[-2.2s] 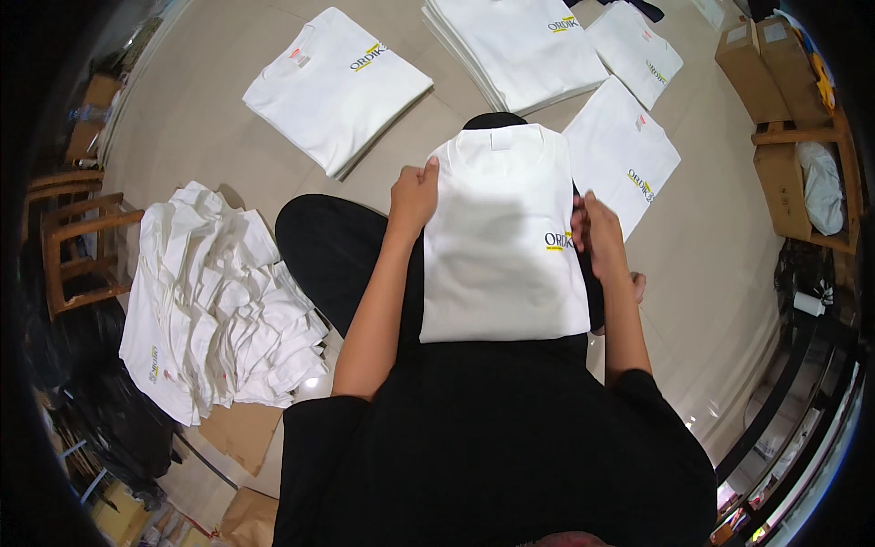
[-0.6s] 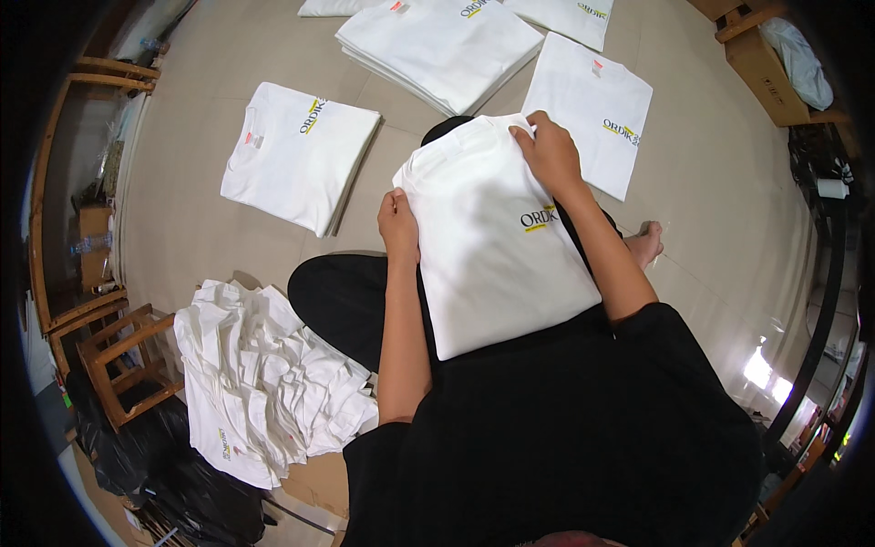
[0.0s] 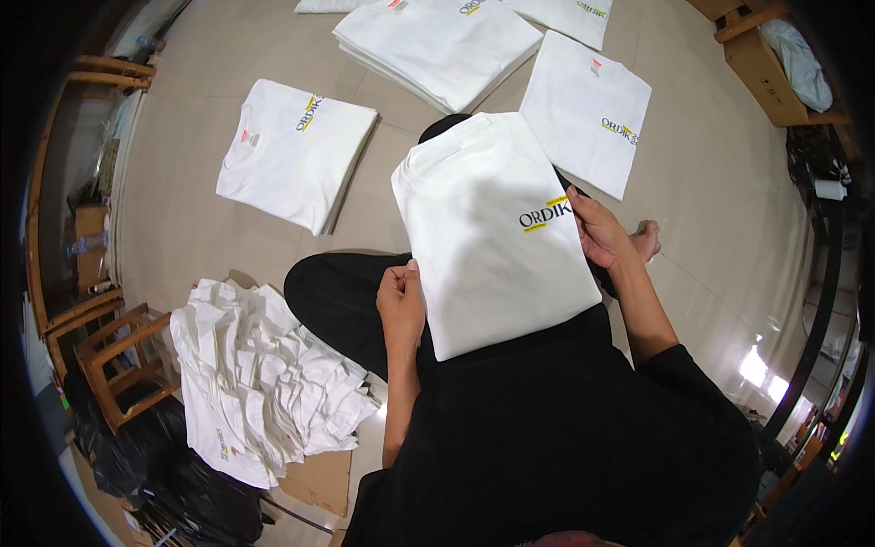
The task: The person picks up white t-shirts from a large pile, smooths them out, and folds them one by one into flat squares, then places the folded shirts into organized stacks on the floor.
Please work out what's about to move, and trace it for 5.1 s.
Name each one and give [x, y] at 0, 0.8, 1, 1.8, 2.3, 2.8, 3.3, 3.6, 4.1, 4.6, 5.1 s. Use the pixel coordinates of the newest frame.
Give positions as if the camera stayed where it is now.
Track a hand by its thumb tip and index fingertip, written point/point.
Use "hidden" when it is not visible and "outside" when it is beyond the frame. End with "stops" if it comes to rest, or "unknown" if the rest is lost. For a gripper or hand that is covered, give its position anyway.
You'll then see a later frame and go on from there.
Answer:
white t-shirt with logo: [492, 235] [489, 235] [490, 233] [490, 241] [494, 237] [499, 223] [493, 225] [492, 228] [491, 221] [485, 213] [482, 214]
left hand: [411, 262]/[417, 275] [413, 271]/[416, 278] [423, 291]/[428, 303] [455, 334]/[458, 313] [469, 353]/[466, 336] [459, 329]/[458, 303] [421, 337]/[443, 317] [450, 327]/[464, 313] [451, 317]/[466, 299] [451, 307]/[462, 300] [455, 317]/[463, 304]
right hand: [570, 187]/[547, 201] [557, 202]/[568, 208] [563, 233]/[572, 247] [590, 290]/[589, 279] [591, 298]/[595, 287] [583, 284]/[583, 276] [581, 281]/[580, 273] [582, 279]/[583, 268] [488, 301]/[455, 282] [458, 309]/[438, 303] [461, 320]/[452, 320]

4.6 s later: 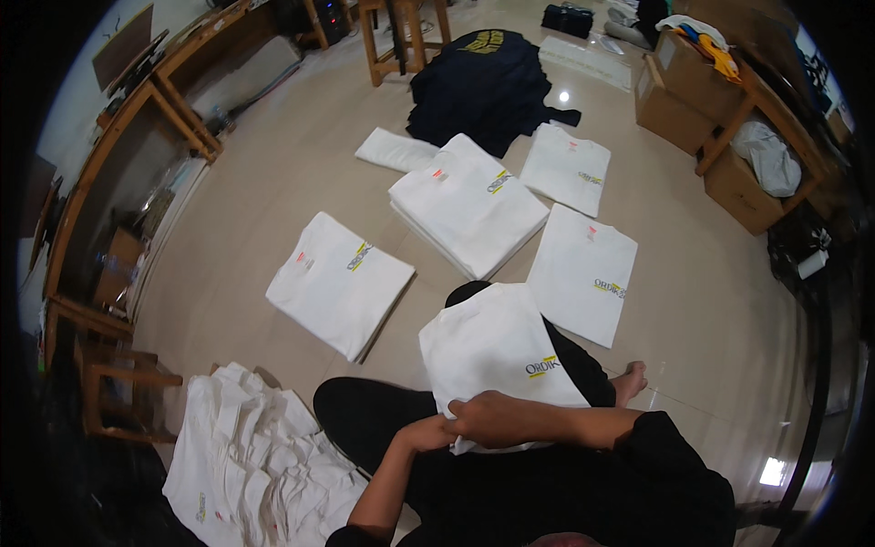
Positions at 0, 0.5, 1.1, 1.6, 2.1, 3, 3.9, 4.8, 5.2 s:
white t-shirt with logo: [495, 361] [493, 361] [493, 362] [490, 362] [496, 366] [499, 381] [498, 379] [506, 361] [443, 180]
left hand: [459, 437]/[468, 434] [461, 447]/[469, 438] [457, 455]/[476, 439] [458, 448]/[472, 435] [470, 457]/[474, 436] [452, 434]/[441, 438] [448, 410]/[426, 402] [419, 365]/[433, 361] [371, 198]/[376, 199]
right hand: [468, 432]/[452, 426] [472, 437]/[464, 437] [473, 446]/[459, 443] [466, 444]/[461, 441] [461, 453]/[448, 447] [565, 362]/[559, 373] [563, 350]/[551, 366] [590, 321]/[576, 313] [513, 128]/[506, 131]

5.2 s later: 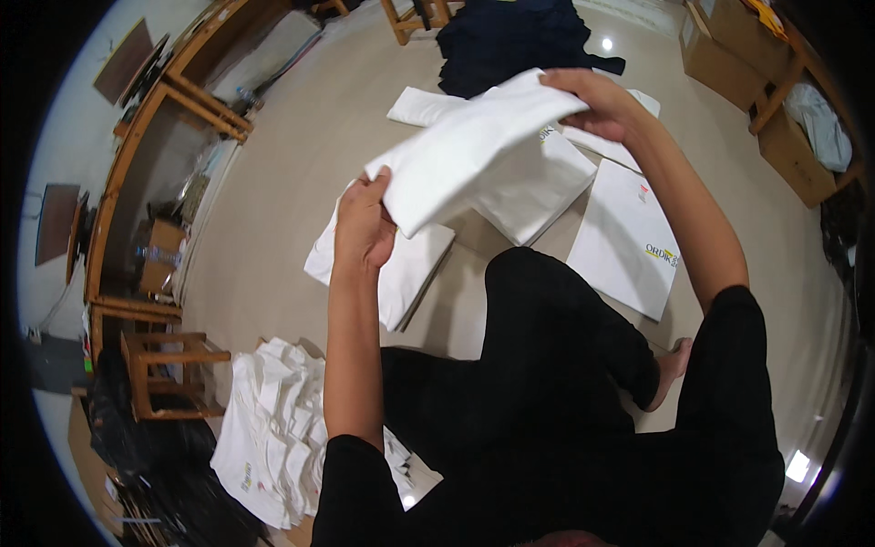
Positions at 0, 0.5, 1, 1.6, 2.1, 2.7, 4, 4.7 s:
white t-shirt with logo: [468, 145] [511, 161] [508, 165] [509, 155] [504, 163] stops
white t-shirt with logo: [252, 446] [252, 446] [252, 446] [252, 446] [252, 446] [251, 460] [194, 447] [275, 401]
left hand: [390, 171]/[398, 170] [493, 212]/[496, 209] [425, 155]/[430, 168] [473, 154]/[455, 133] [431, 198]/[413, 177] [265, 455]/[253, 452] [88, 458]/[82, 457] unknown
right hand: [543, 81]/[536, 85] [572, 150]/[574, 154] [570, 168]/[590, 170] [507, 201]/[527, 169] [518, 229]/[552, 180] [547, 228]/[545, 199] [393, 362]/[366, 331] [456, 309]/[454, 293]

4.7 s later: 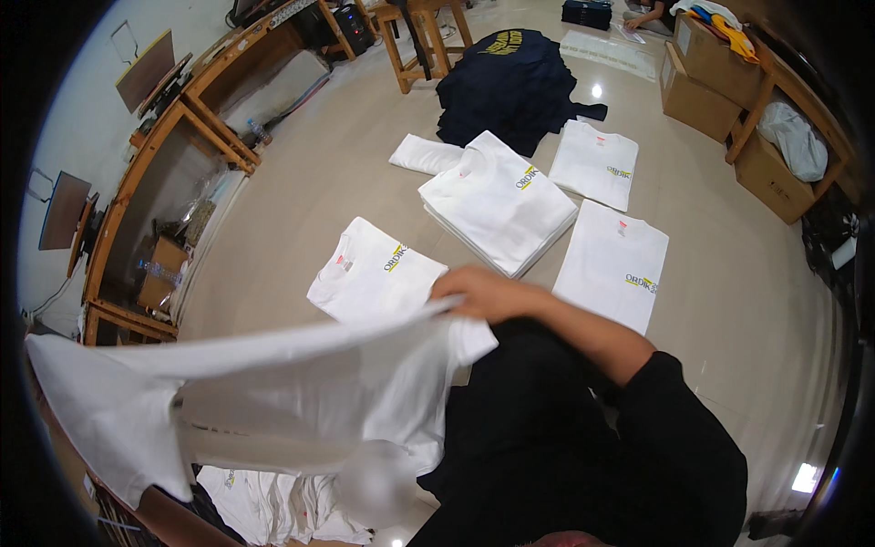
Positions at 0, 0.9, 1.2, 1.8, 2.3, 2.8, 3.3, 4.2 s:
white t-shirt with logo: [273, 397] [383, 298] [476, 395] [486, 401] [476, 405] [474, 401] [485, 380] [483, 393]
right hand: [440, 318]/[439, 305] [644, 164]/[627, 150] [687, 353]/[676, 346] [592, 293]/[592, 292] [526, 248]/[537, 253] [541, 233]/[552, 241] [531, 220]/[547, 234] [530, 238]/[545, 241]

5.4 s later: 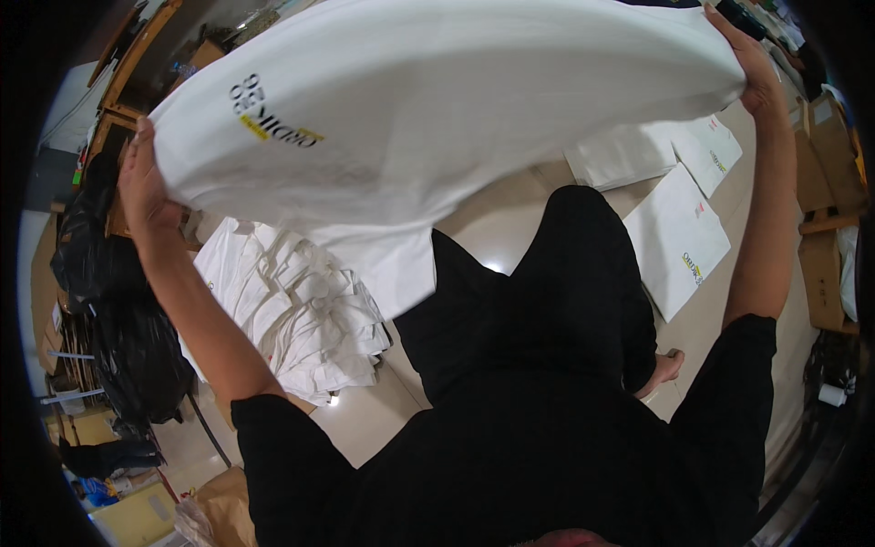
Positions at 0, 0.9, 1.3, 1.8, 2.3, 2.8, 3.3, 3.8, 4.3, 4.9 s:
white t-shirt with logo: [437, 116] [522, 297] [524, 288] [531, 286] [510, 288] [508, 286] [501, 282] [508, 284] [513, 292] [502, 299]
left hand: [147, 121]/[163, 122] [359, 361]/[355, 366] [439, 339]/[449, 321] [476, 322]/[474, 316] [436, 317]/[415, 294] [364, 231]/[367, 234] [349, 207]/[347, 217] [368, 201]/[374, 205] [339, 275]/[323, 250] [350, 258]/[347, 256]
right hand: [709, 18]/[697, 24] [697, 272]/[696, 270] [679, 279]/[674, 287] [687, 277]/[686, 279] [665, 282]/[666, 282] [584, 174]/[581, 168] [584, 174]/[596, 173] [617, 172]/[628, 173] [669, 212]/[671, 207] [624, 260]/[620, 247]

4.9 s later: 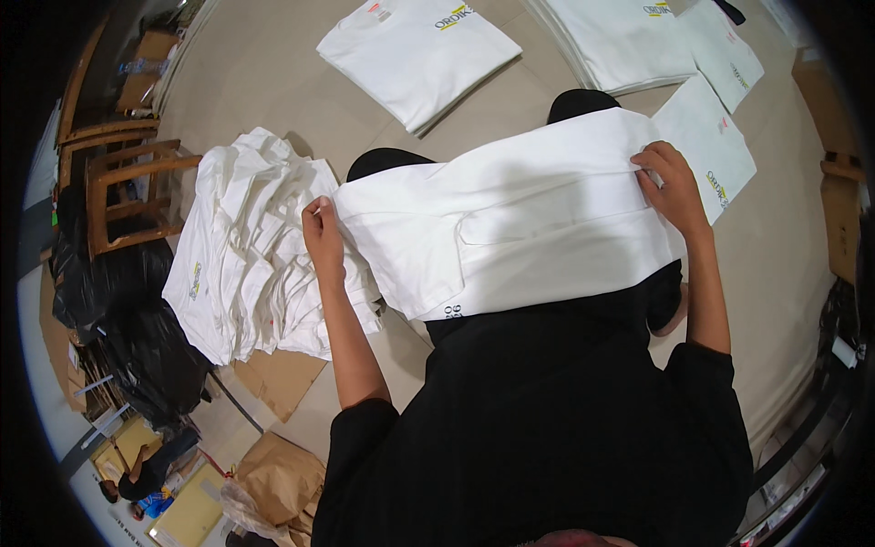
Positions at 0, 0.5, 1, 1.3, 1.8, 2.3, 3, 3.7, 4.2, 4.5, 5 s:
white t-shirt with logo: [506, 222] [513, 220] [521, 213] [531, 216] [525, 216] [511, 221] [532, 230] [513, 221] [525, 218] [545, 218] [553, 214]
left hand: [327, 204]/[325, 201] [320, 204]/[309, 199] [367, 173]/[367, 171] [367, 171]/[367, 172] [341, 223]/[335, 217] [369, 302]/[386, 297] [335, 331]/[350, 311] [320, 212]/[336, 211] [342, 199]/[324, 190] [421, 182]/[414, 151] [609, 118]/[589, 111]
right hand: [645, 174]/[641, 160] [647, 180]/[646, 166] [625, 111]/[627, 113] [621, 108]/[624, 109] [661, 151]/[664, 144] [685, 215]/[685, 212] [722, 199]/[720, 201] [640, 177]/[637, 164] [667, 197]/[667, 196] [668, 256]/[653, 277] [682, 250]/[671, 247]

